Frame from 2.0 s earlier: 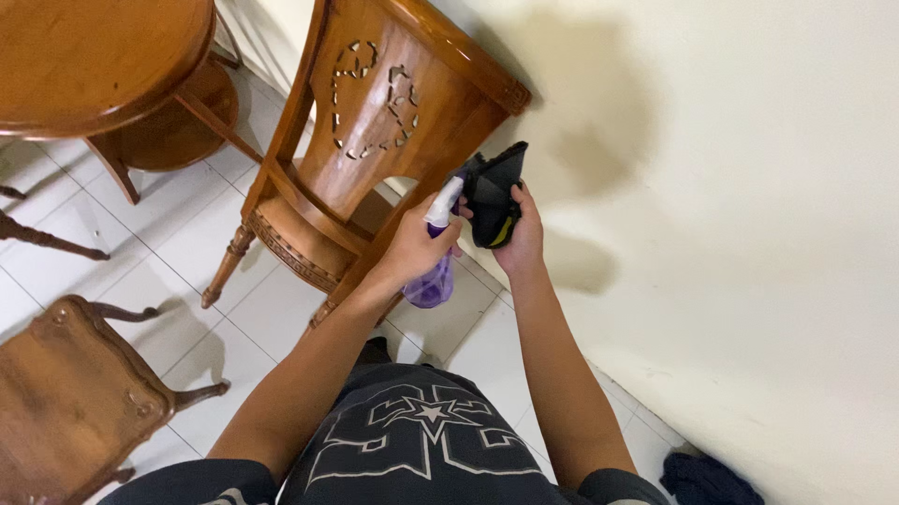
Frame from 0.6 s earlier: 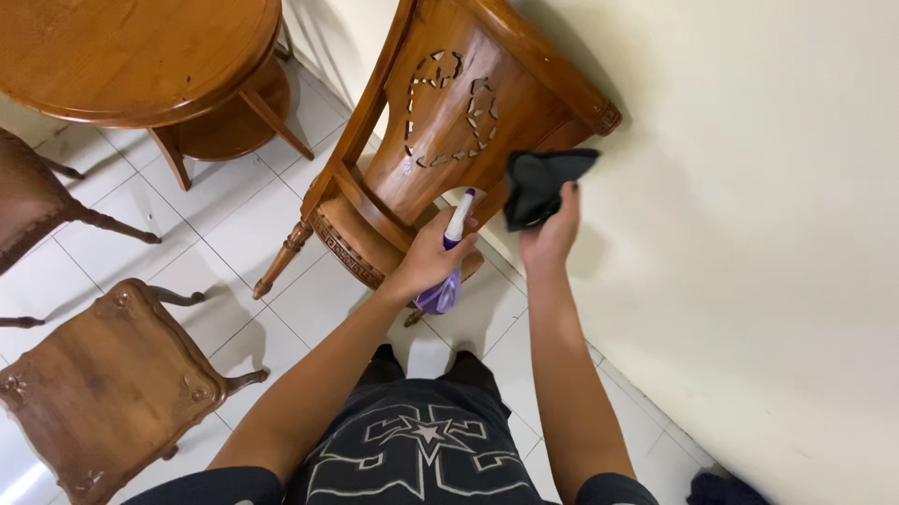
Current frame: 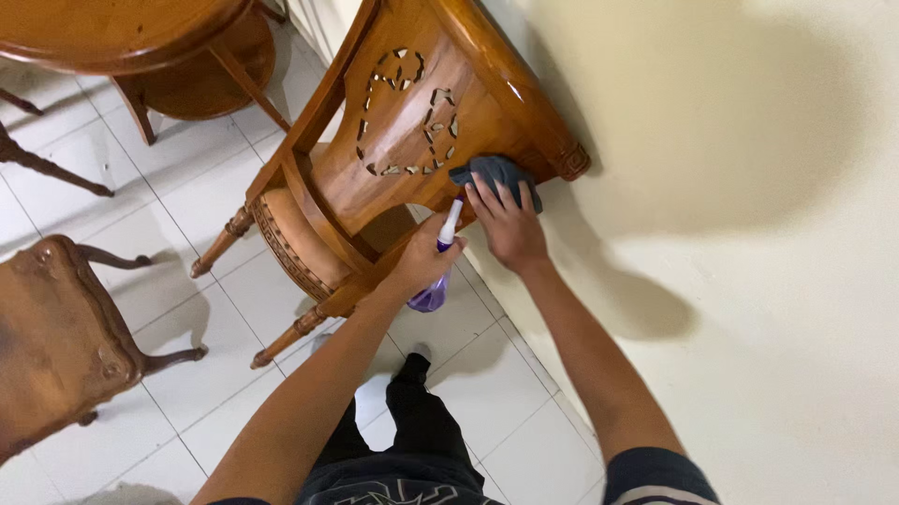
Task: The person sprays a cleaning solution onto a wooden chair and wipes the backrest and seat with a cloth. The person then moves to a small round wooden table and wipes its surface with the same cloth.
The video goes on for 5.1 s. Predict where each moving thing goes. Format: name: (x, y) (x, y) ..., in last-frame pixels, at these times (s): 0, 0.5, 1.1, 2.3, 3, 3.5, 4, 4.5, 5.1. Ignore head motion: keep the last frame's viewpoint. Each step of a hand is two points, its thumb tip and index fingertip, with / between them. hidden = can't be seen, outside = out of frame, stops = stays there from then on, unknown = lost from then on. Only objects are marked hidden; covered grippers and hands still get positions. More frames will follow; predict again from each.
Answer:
purple spray bottle: (435, 269) (433, 271) (429, 290) (424, 278) (403, 257) (389, 253) (381, 257) (361, 262) (360, 256)
dark grey cleaning cloth: (496, 180) (507, 146) (482, 196) (485, 178) (468, 140) (412, 176) (400, 171) (395, 147) (388, 146)
left hand: (462, 243)/(452, 226) (455, 242)/(443, 215) (454, 260)/(442, 234) (444, 252)/(435, 229) (422, 235)/(409, 210) (408, 231)/(397, 207) (398, 233)/(386, 210) (378, 238)/(364, 206) (376, 233)/(359, 201)
right hand: (487, 214)/(475, 180) (500, 193)/(487, 156) (481, 232)/(469, 209) (483, 219)/(478, 185) (454, 192)/(454, 154) (414, 209)/(399, 180) (408, 202)/(392, 177) (399, 182)/(380, 161) (385, 188)/(379, 164)

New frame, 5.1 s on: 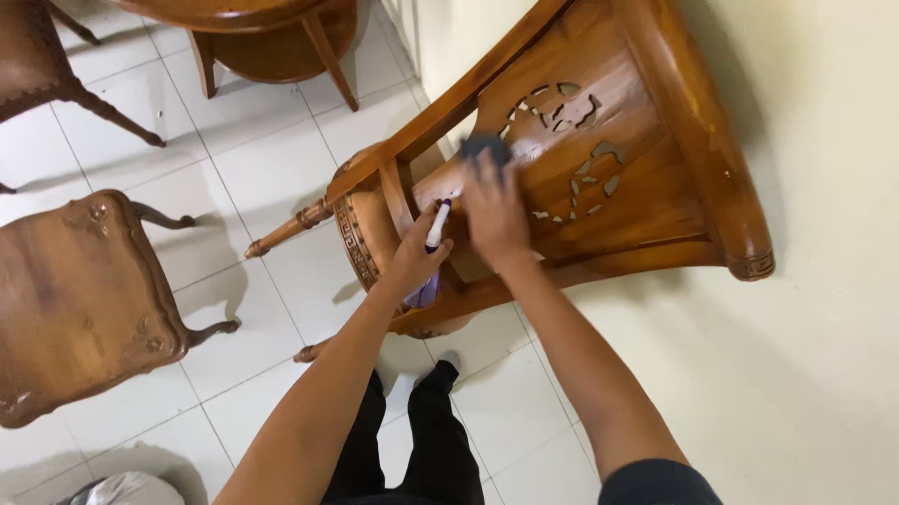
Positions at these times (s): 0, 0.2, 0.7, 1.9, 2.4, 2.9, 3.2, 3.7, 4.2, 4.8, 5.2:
purple spray bottle: (428, 264) (426, 265) (425, 267) (459, 292) (440, 312) (463, 346) (458, 376) (447, 381) (383, 342) (321, 316) (305, 322)
dark grey cleaning cloth: (485, 154) (472, 161) (484, 122) (518, 243) (503, 280) (540, 298) (531, 359) (531, 356) (466, 323) (395, 335) (415, 292)
left hand: (450, 243)/(436, 205) (450, 245)/(436, 204) (449, 246)/(438, 204) (485, 278)/(502, 230) (465, 292)/(487, 259) (488, 321)/(511, 297) (490, 353)/(513, 325) (481, 353)/(501, 333) (411, 315)/(435, 279) (368, 288)/(379, 264) (349, 300)/(367, 283)
right hand: (472, 199)/(469, 171) (478, 190)/(459, 160) (479, 172)/(466, 133) (505, 260)/(527, 226) (520, 279)/(527, 254) (548, 314)/(575, 266) (557, 353)/(607, 299) (544, 369)/(573, 317) (494, 333)/(502, 328) (432, 301)/(423, 279) (468, 270)/(461, 247)

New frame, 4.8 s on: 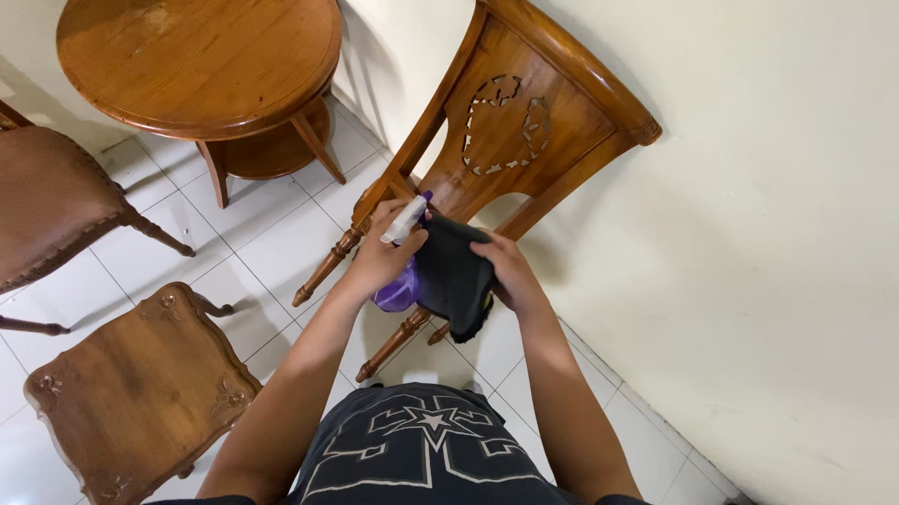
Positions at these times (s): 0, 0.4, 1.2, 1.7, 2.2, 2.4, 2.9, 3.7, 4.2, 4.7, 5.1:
purple spray bottle: (399, 262) (389, 268) (426, 269) (487, 234) (489, 229) (488, 230) (480, 230) (486, 233) (504, 211) (509, 206) (519, 203)
dark grey cleaning cloth: (454, 274) (459, 236) (473, 213) (554, 150) (541, 135) (517, 169) (525, 115) (507, 143) (512, 154) stops
left hand: (427, 232)/(430, 212) (417, 240)/(425, 228) (459, 233)/(453, 231) (509, 197)/(499, 194) (502, 191)/(489, 184) (501, 193)/(490, 183) (490, 193)/(487, 190) (498, 197)/(490, 193) (509, 170)/(496, 162) (516, 152)/(512, 166) (538, 170)/(496, 162)
right hand: (473, 244)/(459, 235) (492, 216)/(480, 205) (501, 198)/(486, 192) (569, 145)/(567, 130) (512, 169)/(498, 132) (513, 200)/(484, 185) (498, 154)/(486, 123) (514, 156)/(482, 150) (512, 198)/(491, 161) (511, 208)/(509, 156) (501, 200)/(506, 160)

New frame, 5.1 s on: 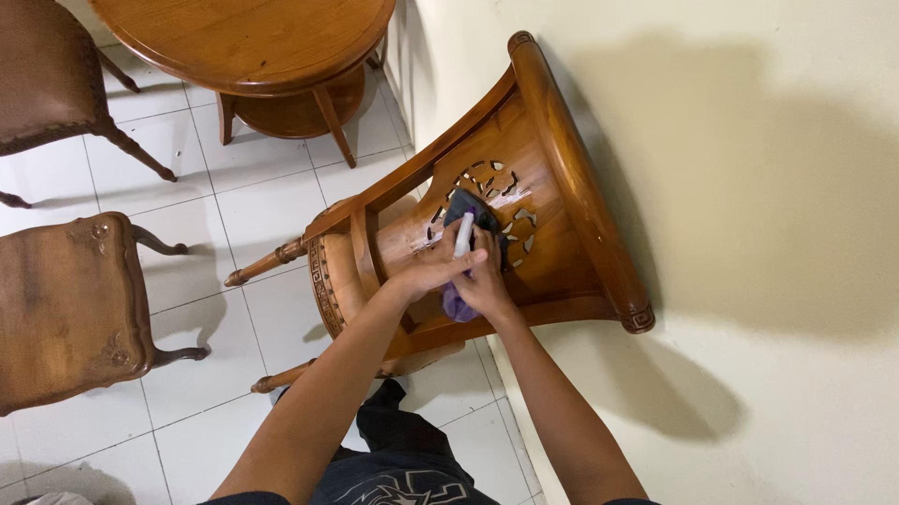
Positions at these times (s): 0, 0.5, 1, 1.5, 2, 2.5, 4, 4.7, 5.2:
purple spray bottle: (461, 276) (468, 278) (478, 282) (491, 321) (490, 332) (530, 263) (532, 228) (529, 223) (515, 205)
dark grey cleaning cloth: (475, 220) (470, 225) (469, 233) (465, 217) (469, 220) (448, 201) (442, 195) (444, 188) (458, 170)
left hand: (482, 259)/(460, 221) (460, 237)/(443, 220) (461, 232)/(463, 229) (460, 239)/(457, 205) (460, 240)/(463, 209) (445, 216)/(449, 196) (474, 212)/(453, 180) (473, 194)/(453, 172) (490, 181)/(472, 152)
right hand: (448, 264)/(469, 225) (469, 255)/(484, 231) (485, 259)/(487, 243) (488, 270)/(477, 276) (487, 273)/(474, 286) (513, 245)/(521, 223) (530, 191)/(538, 168) (530, 187)/(537, 168) (511, 165)/(517, 130)

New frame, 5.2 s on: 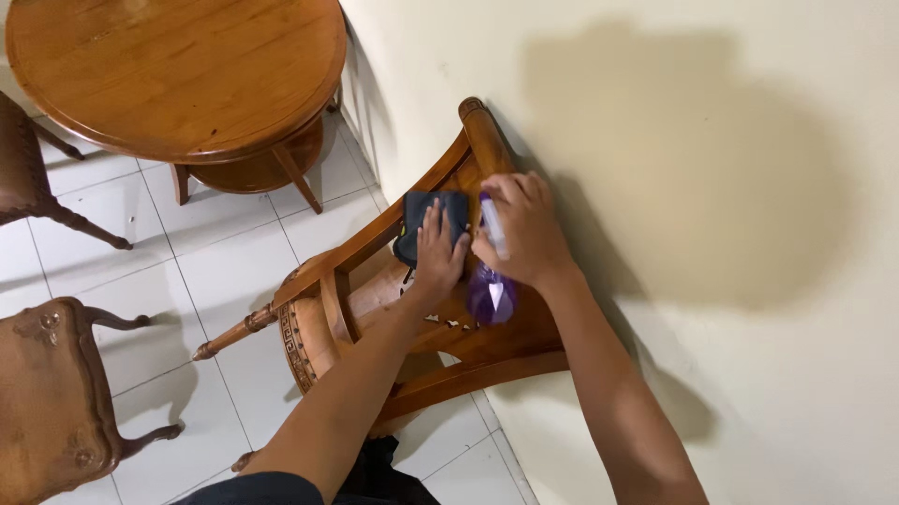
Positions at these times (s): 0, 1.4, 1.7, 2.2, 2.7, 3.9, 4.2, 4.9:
purple spray bottle: (492, 274) (523, 297) (575, 358) (574, 347) (601, 339) (578, 326) (570, 335) (476, 380)
dark grey cleaning cloth: (433, 224) (447, 226) (496, 208) (492, 200) (530, 194) (530, 200) (488, 213) (426, 276)
left hand: (466, 234)/(445, 204) (442, 220)/(461, 232) (462, 203)/(496, 189) (505, 225)/(503, 211) (560, 219)/(535, 178) (560, 219)/(532, 176) (503, 214)/(481, 199) (458, 301)/(435, 267)
right hand: (484, 234)/(487, 197) (530, 251)/(517, 234) (576, 279)/(548, 288) (585, 280)/(559, 280) (615, 262)/(591, 271) (601, 263)/(578, 266) (581, 285)/(570, 281) (483, 341)/(476, 337)

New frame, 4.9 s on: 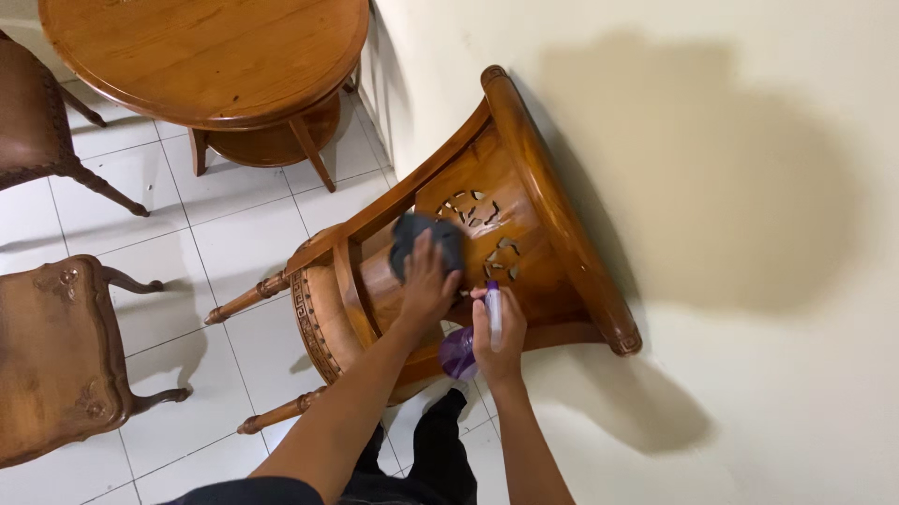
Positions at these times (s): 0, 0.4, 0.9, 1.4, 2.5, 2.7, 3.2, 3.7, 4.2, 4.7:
purple spray bottle: (471, 338) (448, 347) (432, 375) (430, 426) (409, 354) (414, 349) (411, 351) (409, 369) (400, 460) (371, 485)
dark grey cleaning cloth: (427, 247) (393, 263) (392, 258) (389, 321) (365, 288) (356, 264) (358, 256) (357, 272) (340, 353) (317, 371)
left hand: (457, 272)/(437, 238) (429, 281)/(405, 250) (428, 277)/(406, 248) (412, 345)/(395, 317) (392, 306)/(374, 277) (376, 278)/(362, 250) (377, 275)/(363, 247) (377, 291)/(367, 265) (319, 356)/(337, 333) (286, 376)/(328, 354)
right hand: (480, 300)/(474, 297) (462, 310)/(454, 308) (434, 337)/(429, 336) (430, 380)/(426, 381) (397, 309)/(399, 312) (400, 301)/(401, 307) (395, 304)/(398, 311) (394, 321)/(396, 328) (380, 400)/(378, 408) (348, 427)/(346, 428)

